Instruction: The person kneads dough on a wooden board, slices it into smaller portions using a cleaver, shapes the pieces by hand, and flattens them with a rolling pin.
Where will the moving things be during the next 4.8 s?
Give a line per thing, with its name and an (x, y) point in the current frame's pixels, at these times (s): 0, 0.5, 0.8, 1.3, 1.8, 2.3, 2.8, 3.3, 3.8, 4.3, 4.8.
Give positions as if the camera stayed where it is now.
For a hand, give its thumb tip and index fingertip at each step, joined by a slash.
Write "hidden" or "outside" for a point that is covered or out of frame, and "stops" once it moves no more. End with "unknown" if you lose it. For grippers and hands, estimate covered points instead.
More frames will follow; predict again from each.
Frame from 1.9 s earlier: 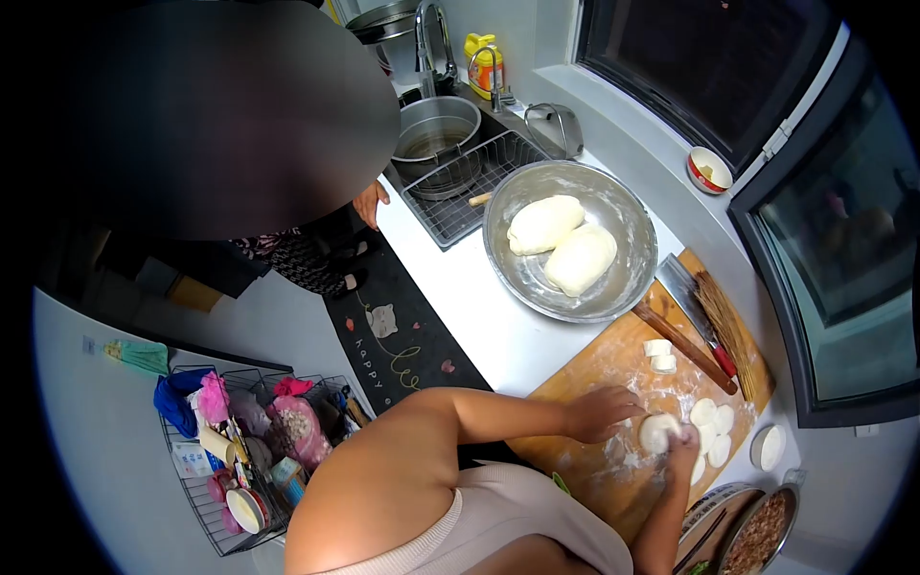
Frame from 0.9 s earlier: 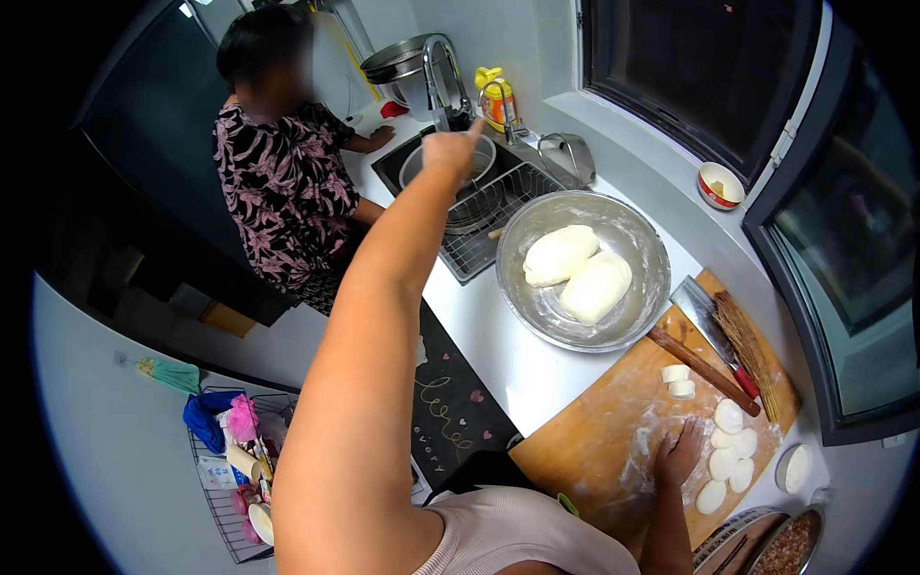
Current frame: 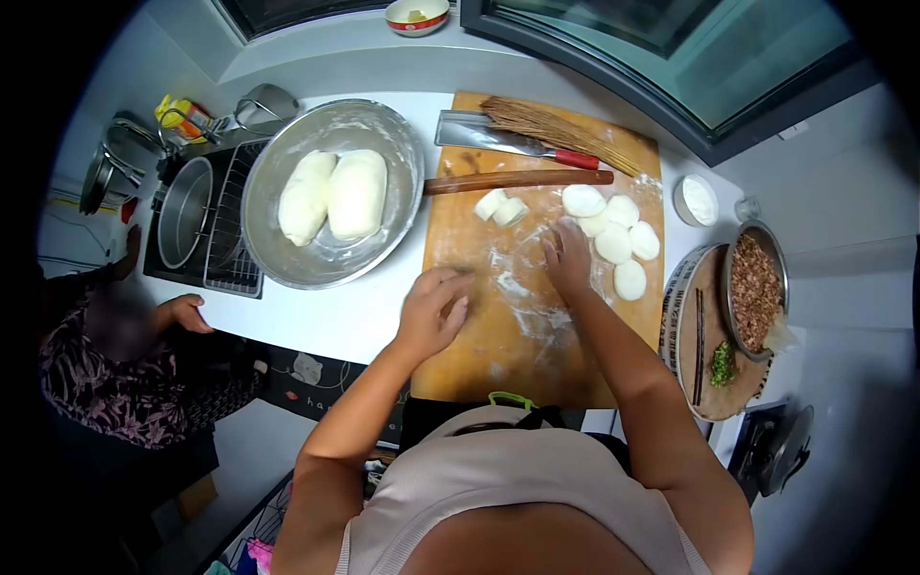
small dough piece: (490, 204) (502, 223) (516, 240) (508, 257) (517, 283) (530, 287) (535, 262) (533, 244) (514, 259) (500, 289) (503, 286)
small dough piece: (510, 213) (520, 228) (526, 256) (546, 261) (573, 289) (562, 308) (581, 289) (572, 258) (583, 279) (576, 308) (583, 304)
left hand: (458, 301)/(468, 277) (491, 237)/(507, 210) (506, 255)/(522, 224) (515, 275)/(517, 249) (519, 303)/(529, 278) (525, 305)/(543, 290) (541, 271)/(549, 243) (536, 254)/(540, 232) (523, 273)/(534, 251) (519, 297)/(532, 267) (538, 295)/(547, 250)
right hand: (539, 249)/(553, 223) (515, 238)/(521, 216) (536, 271)/(552, 243) (550, 268)/(553, 248) (568, 305)/(569, 281) (545, 319)/(543, 296) (566, 296)/(575, 267) (563, 269)/(575, 242) (568, 281)/(581, 262) (559, 314)/(569, 290) (544, 301)/(566, 255)

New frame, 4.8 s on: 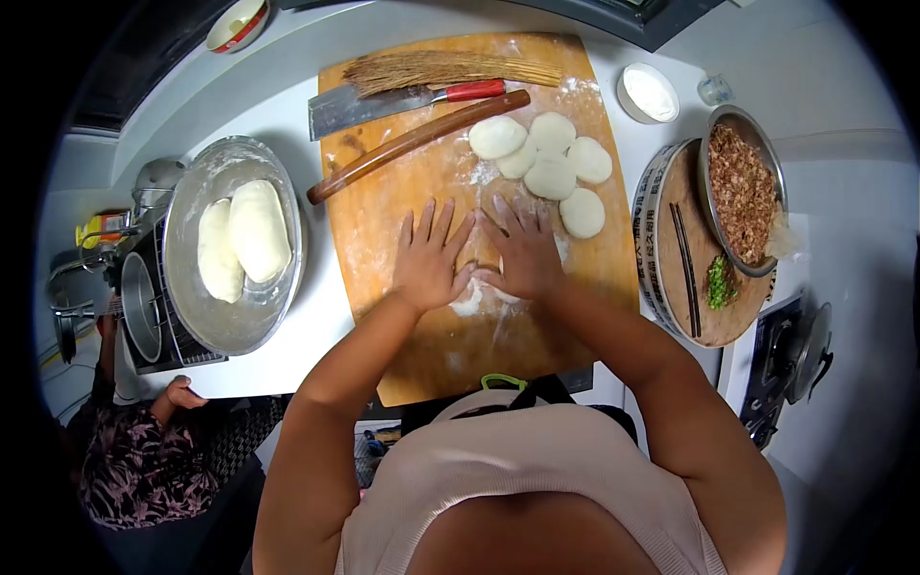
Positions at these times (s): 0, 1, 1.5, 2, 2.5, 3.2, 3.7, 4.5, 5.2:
wooden rolling pin: (418, 138) (418, 138) (418, 138) (426, 152) (410, 230) (404, 227) (408, 225) (418, 279) (457, 323)
small dough piece: (430, 269) (420, 171) (430, 166) stops
small dough piece: (526, 263) (472, 178) stops
flattened dough disc: (581, 213) (581, 213) (581, 213) (584, 205) (524, 215) stops
left hand: (470, 268)/(463, 214) (423, 216)/(400, 182) (406, 179)/(396, 150) (404, 184)/(393, 172) (423, 274)/(417, 261) (418, 274)/(410, 254) (420, 272)/(412, 262) (397, 347)/(381, 327) (435, 349)/(438, 332)
right hand: (480, 273)/(489, 212) (532, 189)/(528, 181) (527, 168)/(537, 132) (550, 201)/(582, 161) (556, 159)/(593, 132) (632, 84)/(635, 79) (456, 263)/(451, 225) (537, 222)/(558, 205) (486, 276)/(496, 244)

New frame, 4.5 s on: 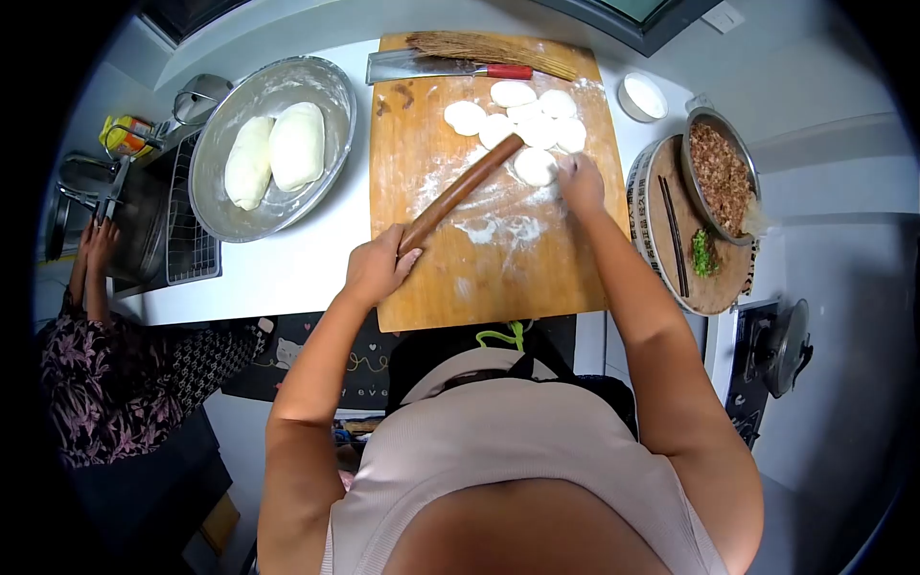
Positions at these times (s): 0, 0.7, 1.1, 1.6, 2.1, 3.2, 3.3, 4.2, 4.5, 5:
wooden rolling pin: (441, 206) (473, 250) (475, 244) (473, 215) (482, 239) (485, 240) (486, 222) (488, 239) (490, 218) (483, 247)
flattened dough disc: (536, 167) (536, 167) (485, 218) (488, 198) (491, 212) (503, 204) (502, 193) (513, 191) stops
left hand: (416, 253)/(403, 234) (452, 262)/(458, 243) (460, 252)/(463, 227) (469, 177)/(452, 142) (474, 228)/(455, 189) (481, 236)/(458, 197) (485, 193)/(462, 156) (489, 244)/(467, 199) (494, 191)/(469, 155) (467, 256)/(467, 231)
right hand: (550, 171)/(568, 163) (506, 204)/(515, 183) (483, 213)/(490, 186) (484, 196)/(488, 182) (493, 199)/(494, 184) (517, 211)/(506, 197) (504, 201)/(502, 183) (507, 188)/(512, 175) (523, 197)/(526, 187) (517, 197)/(520, 179)

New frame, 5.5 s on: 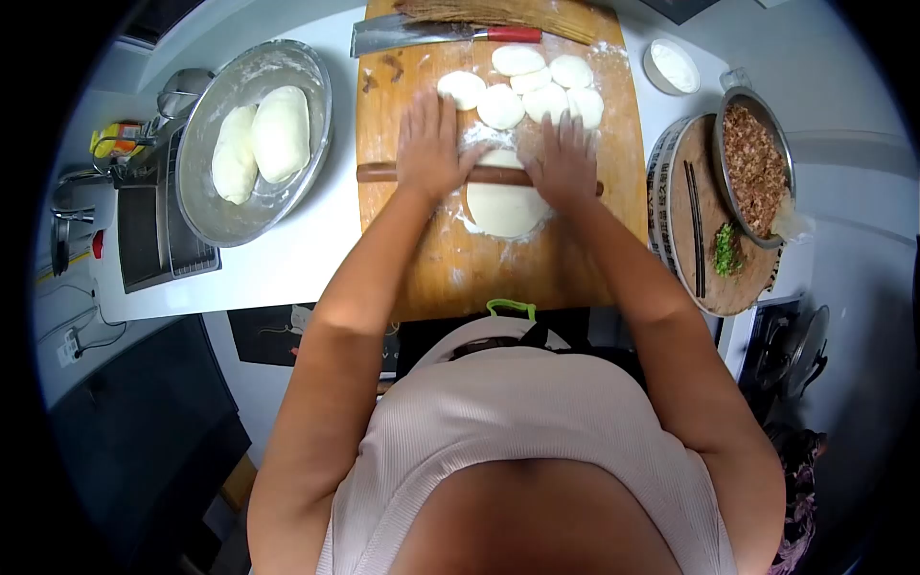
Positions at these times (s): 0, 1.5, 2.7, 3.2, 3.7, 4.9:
wooden rolling pin: (482, 174) (493, 237) (471, 244) (465, 256) (461, 234) (459, 242)
small dough piece: (461, 89) (461, 89) (451, 91) (430, 186) (471, 213) (471, 213)
left hand: (481, 147)/(450, 95) (488, 254)/(468, 206) (451, 251)/(458, 230) (446, 261)/(452, 242) (439, 252)/(436, 220) (456, 246)/(437, 206)
right hand: (521, 156)/(547, 116) (555, 224)/(569, 180) (449, 104)/(465, 76) (441, 206)/(422, 176) (510, 229)/(521, 187) (511, 217)/(523, 175)

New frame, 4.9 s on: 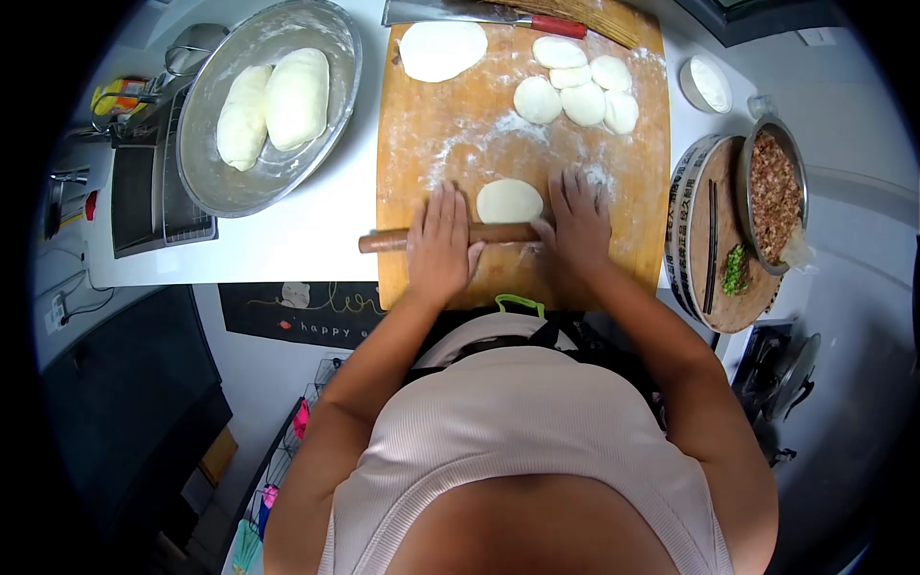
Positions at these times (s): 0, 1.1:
left hand: (478, 239)/(464, 195) (483, 221)/(456, 176)
right hand: (536, 214)/(554, 173) (518, 199)/(532, 170)

